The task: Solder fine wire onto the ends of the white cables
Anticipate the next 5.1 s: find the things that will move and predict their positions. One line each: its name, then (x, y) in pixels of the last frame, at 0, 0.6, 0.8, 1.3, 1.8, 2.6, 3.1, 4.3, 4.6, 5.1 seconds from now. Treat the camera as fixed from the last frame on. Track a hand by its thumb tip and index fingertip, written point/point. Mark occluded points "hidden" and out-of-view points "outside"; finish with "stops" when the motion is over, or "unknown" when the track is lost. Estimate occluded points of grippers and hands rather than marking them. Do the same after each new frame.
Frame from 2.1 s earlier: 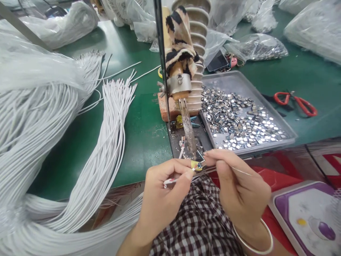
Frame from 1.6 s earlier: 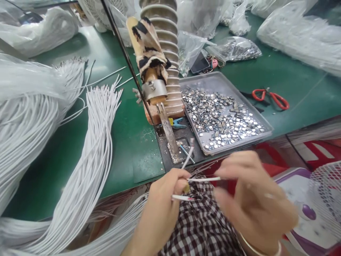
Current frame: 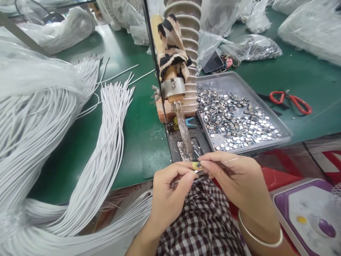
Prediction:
thin solder wire: (229, 160) (239, 156) (241, 183) (244, 188) (235, 175) (240, 183) (239, 183) (242, 213) (243, 186) (235, 171)
white cable: (195, 172) (189, 168) (187, 166) (186, 168) (184, 162) (185, 163) (185, 164) (231, 165) (231, 165) hidden
small metal connector: (200, 166) (197, 162) (197, 159) (196, 162) (193, 155) (195, 155) (195, 158) (243, 169) (243, 169) hidden
left hand: (190, 171)/(198, 181) (183, 169)/(189, 180) (181, 167)/(188, 178) (180, 168)/(186, 181) (179, 164)/(185, 174) (180, 163)/(188, 174) (181, 166)/(185, 177) (202, 201)/(206, 178) (203, 190)/(200, 204) (201, 188)/(202, 193)
right hand: (207, 159)/(200, 167) (221, 155)/(207, 160) (209, 166)/(202, 166) (205, 171)/(199, 168) (201, 165)/(196, 162) (202, 164)/(201, 162) (203, 168)/(201, 167) (202, 194)/(199, 204) (208, 189)/(201, 198) (211, 171)/(209, 184)

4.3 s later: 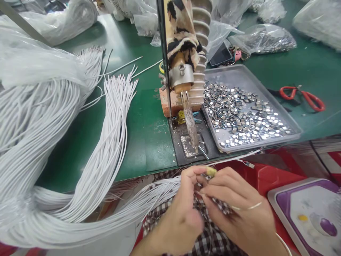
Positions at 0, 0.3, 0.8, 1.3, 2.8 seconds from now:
thin solder wire: (248, 208) (250, 181) (242, 166) (258, 129) (255, 183)
white cable: hidden (203, 187) (203, 183) (193, 165) (192, 160)
small metal connector: hidden hidden hidden (231, 131) (203, 153)
left hand: (207, 194)/(210, 172) (207, 184)/(204, 197) (205, 182)/(206, 187) (190, 166)/(198, 173) (187, 160)/(195, 172)
right hand: (206, 188)/(203, 198) (212, 183)/(206, 192) (215, 166)/(213, 178) (232, 131)/(229, 134) (210, 166)/(207, 162)

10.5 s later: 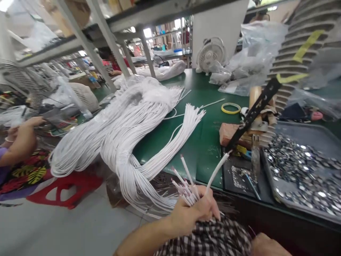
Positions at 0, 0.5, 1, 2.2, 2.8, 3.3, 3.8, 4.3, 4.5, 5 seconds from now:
thin solder wire: hidden (276, 215) hidden outside outside (319, 253) (311, 252) (303, 251) (300, 246) (300, 241)
bunch of white cables: (186, 193) (222, 227) (199, 205) (223, 210) (219, 192) (224, 194) (221, 186) (225, 184) (224, 183) (223, 174)
small metal connector: hidden hidden hidden hidden (284, 182) (256, 195) (259, 192) (260, 189) (260, 187) (260, 183)
left hand: (207, 198)/(213, 223) (253, 240)/outside (208, 201)/(213, 218) (250, 218)/(252, 224) (241, 196)/(245, 204) (244, 199)/(252, 211) (243, 189)/(246, 198) (241, 186)/(247, 199) (242, 185)/(248, 198) (242, 181)/(242, 189)

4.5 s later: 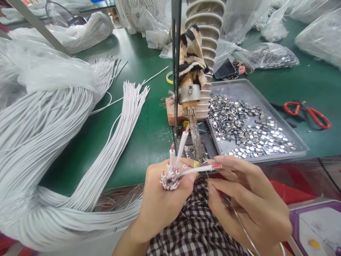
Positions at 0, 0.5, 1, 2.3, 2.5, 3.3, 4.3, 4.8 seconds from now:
thin solder wire: (242, 226) (242, 220) (242, 221) hidden hidden hidden (269, 186) (274, 204)
bunch of white cables: (170, 178) (168, 167) (169, 170) (169, 175) (170, 176) (191, 216) (173, 198) (174, 187)
small metal connector: hidden hidden hidden hidden hidden hidden (227, 150) (218, 167)
left hand: (190, 170)/(196, 185) (189, 166)/(189, 177) (190, 168)/(189, 179) (191, 170)/(196, 181) (191, 173)/(196, 182) (208, 200)/(219, 193) (195, 190)/(204, 193) (194, 179)/(201, 188)
right hand: (213, 183)/(209, 185) (211, 181)/(209, 183) (212, 183)/(208, 186) (223, 181)/(212, 176) (225, 186)/(217, 182) (220, 203)/(220, 211) (232, 152)/(224, 153) (221, 157)/(219, 165)

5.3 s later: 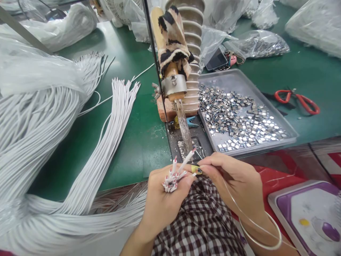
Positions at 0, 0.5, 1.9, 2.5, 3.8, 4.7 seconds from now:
thin solder wire: (240, 209) (242, 239) (238, 234) (251, 222) (308, 212) (238, 203)
bunch of white cables: (171, 181) (164, 175) (159, 165) (168, 174) (160, 209) (145, 198)
small metal connector: (199, 171) (200, 162) (197, 160) (201, 167) (205, 219) hidden
left hand: (188, 174)/(196, 184) (183, 169)/(191, 183) (184, 165)/(184, 179) (186, 172)/(189, 182) (178, 190)/(185, 192) (167, 185)/(173, 184)
right hand: (202, 162)/(200, 171) (215, 172)/(206, 172) (209, 168)/(201, 168) (222, 175)/(213, 170) (241, 163)/(234, 166) (190, 175)/(191, 176)

